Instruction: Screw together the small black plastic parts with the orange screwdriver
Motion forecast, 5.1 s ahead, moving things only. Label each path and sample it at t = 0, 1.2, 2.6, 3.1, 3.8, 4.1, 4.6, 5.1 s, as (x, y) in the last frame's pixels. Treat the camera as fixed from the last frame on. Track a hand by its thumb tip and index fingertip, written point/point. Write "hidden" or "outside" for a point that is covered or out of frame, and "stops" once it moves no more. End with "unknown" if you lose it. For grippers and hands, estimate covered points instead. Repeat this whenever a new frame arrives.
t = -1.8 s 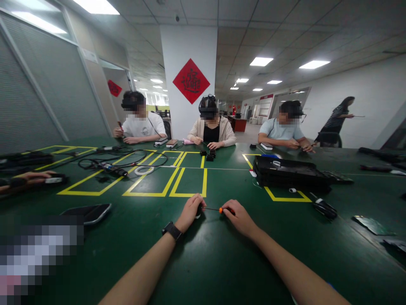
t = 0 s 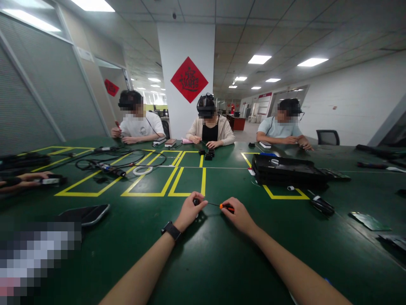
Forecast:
orange and black screwdriver: (222, 206) hidden (224, 227) stops
small black plastic part with white label: (197, 203) (211, 220) (228, 205) (229, 205) (232, 195) (271, 195) (314, 205) (320, 209)
left hand: (206, 201)/(204, 199) (203, 196)/(214, 196) (209, 206)/(206, 204) (209, 201)/(206, 203) (223, 208)/(225, 211) (219, 207)/(221, 211) (222, 210)/(223, 209) (223, 210)/(225, 205)
right hand: (223, 208)/(222, 207) (211, 236)/(206, 206) (224, 211)/(225, 198) (229, 209)/(225, 198) (233, 197)/(232, 193) (269, 197)/(270, 194) (312, 207)/(316, 203) (229, 210)/(225, 209)

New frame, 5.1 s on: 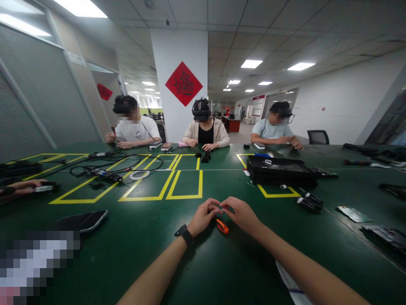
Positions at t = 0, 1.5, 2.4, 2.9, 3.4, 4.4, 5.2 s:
small black plastic part with white label: (305, 204) (303, 203) (303, 203) (295, 202) (286, 201) hidden (149, 204)
left hand: (219, 210)/(221, 205) (223, 215)/(224, 214) (222, 215)/(224, 214) (223, 213)/(225, 216) (237, 240)/(237, 227) (242, 249)/(246, 232) (221, 219)/(223, 205)
right hand: (224, 209)/(221, 208) (311, 205)/(312, 204) (313, 204)/(313, 202) (293, 194)/(302, 189) (279, 201)/(282, 197) (146, 207)/(152, 199) (196, 184)/(194, 183)

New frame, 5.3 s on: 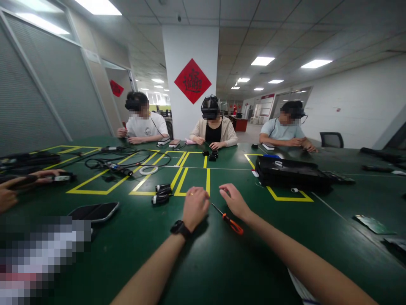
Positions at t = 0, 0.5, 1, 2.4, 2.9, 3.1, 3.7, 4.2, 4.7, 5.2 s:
orange and black screwdriver: (230, 221) (229, 211) (232, 204) (227, 203) (224, 203) (227, 204) stops
small black plastic part with white label: (160, 200) (161, 197) (177, 200) (207, 195) (205, 196) (206, 197) stops
left hand: (208, 200)/(209, 196) (167, 196)/(158, 195) (184, 202)/(181, 199) (212, 198)/(211, 192) (209, 193)/(211, 191) (210, 194)/(210, 193) (213, 198)/(213, 197) stops
right hand: (220, 192)/(218, 189) (230, 213)/(228, 213) (232, 207)/(230, 209) (231, 205)/(229, 203) (231, 207)/(229, 204) stops

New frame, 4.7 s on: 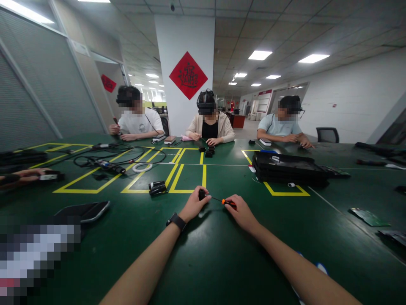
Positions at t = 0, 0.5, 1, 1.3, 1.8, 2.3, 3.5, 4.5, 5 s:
left hand: (210, 197)/(208, 193) (211, 197)/(209, 193) (210, 196)/(209, 193) (210, 197)/(209, 193) (210, 196)/(208, 192) (211, 198)/(209, 194) (210, 197)/(208, 192) (198, 187)/(199, 186) (198, 188)/(198, 189)

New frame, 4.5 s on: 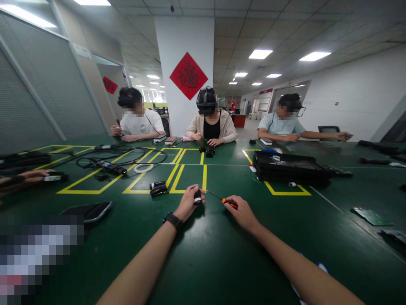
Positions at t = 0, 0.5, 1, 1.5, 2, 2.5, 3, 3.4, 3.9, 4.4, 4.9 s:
left hand: (197, 187)/(199, 186) (198, 188)/(198, 188) (196, 185)/(202, 188) (202, 197)/(204, 187) (205, 201)/(204, 192) (210, 196)/(208, 196) stops

